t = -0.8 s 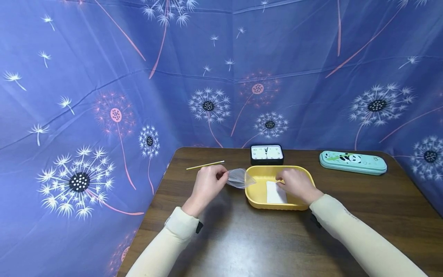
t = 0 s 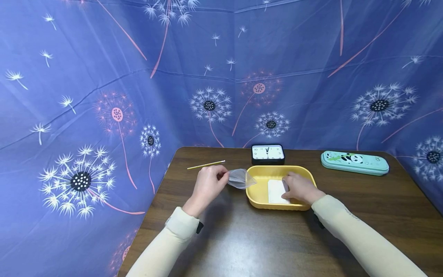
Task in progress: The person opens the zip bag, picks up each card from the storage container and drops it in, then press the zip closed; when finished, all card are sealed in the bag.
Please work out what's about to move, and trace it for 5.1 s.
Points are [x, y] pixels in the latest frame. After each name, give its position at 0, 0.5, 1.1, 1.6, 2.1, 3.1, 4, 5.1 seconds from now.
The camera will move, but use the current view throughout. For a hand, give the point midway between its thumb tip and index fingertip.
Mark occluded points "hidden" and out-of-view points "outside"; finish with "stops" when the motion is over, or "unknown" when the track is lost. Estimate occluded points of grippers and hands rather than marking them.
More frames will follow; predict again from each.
thin white card: [278, 192] [278, 189] [278, 189] [278, 192] [268, 170] [243, 180] [237, 180] hidden
right hand: [288, 192] [287, 184] [288, 182] [289, 190] [286, 172] [258, 184] [247, 182] [250, 179]

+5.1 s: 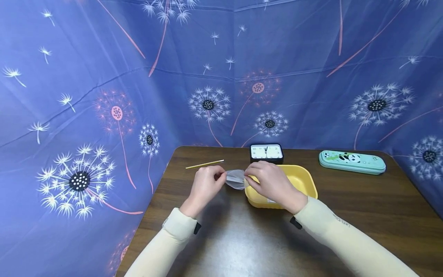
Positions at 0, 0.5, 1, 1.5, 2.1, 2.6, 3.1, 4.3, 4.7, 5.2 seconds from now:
thin white card: [277, 192] [277, 192] [277, 192] [278, 191] [278, 190] [279, 190] [277, 192] [245, 178] [241, 181] [238, 181]
right hand: [250, 178] [271, 177] [284, 189] [289, 192] [286, 183] [287, 182] [287, 186] [262, 180] [257, 184] [251, 179]

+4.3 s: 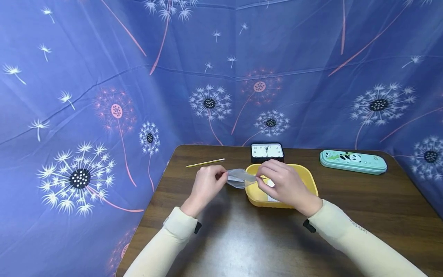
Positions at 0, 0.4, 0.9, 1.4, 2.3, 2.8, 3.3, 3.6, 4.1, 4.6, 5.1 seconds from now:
right hand: [263, 179] [258, 183] [252, 178] [251, 179] [246, 180] [252, 177] [267, 172] [276, 173] [286, 187] [286, 190] [287, 184]

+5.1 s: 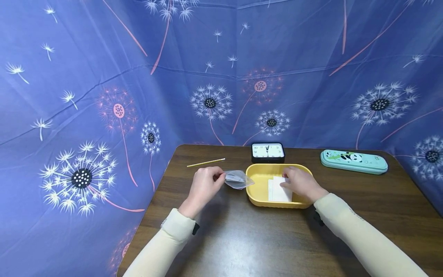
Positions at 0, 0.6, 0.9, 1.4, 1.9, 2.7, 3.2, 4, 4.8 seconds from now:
thin white card: [282, 189] [281, 191] [282, 191] [267, 173] [245, 179] [238, 181] [236, 180] [236, 179] hidden
right hand: [288, 184] [288, 187] [291, 189] [281, 171] [262, 180] [251, 182] [246, 179] [243, 181] [265, 169]

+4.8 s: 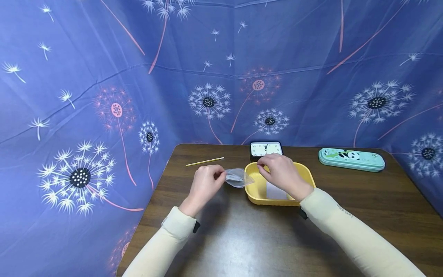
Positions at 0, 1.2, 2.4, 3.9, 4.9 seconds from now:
thin white card: [277, 190] [277, 190] [274, 187] [247, 178] [241, 179]
right hand: [264, 168] [286, 189] [285, 178] [263, 177] [254, 179]

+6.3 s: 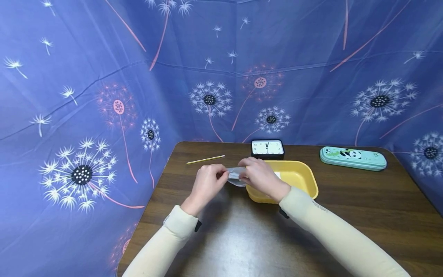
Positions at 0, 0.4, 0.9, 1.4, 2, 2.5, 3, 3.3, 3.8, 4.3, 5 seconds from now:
thin white card: hidden hidden [273, 183] [273, 183] [273, 183] [274, 186] [274, 184] [274, 182] [275, 178] [265, 170] [243, 174]
right hand: [244, 180] [245, 178] [265, 168] [278, 175] [277, 183] [280, 187] [280, 181] [281, 174] [282, 173] [278, 168] [259, 176]

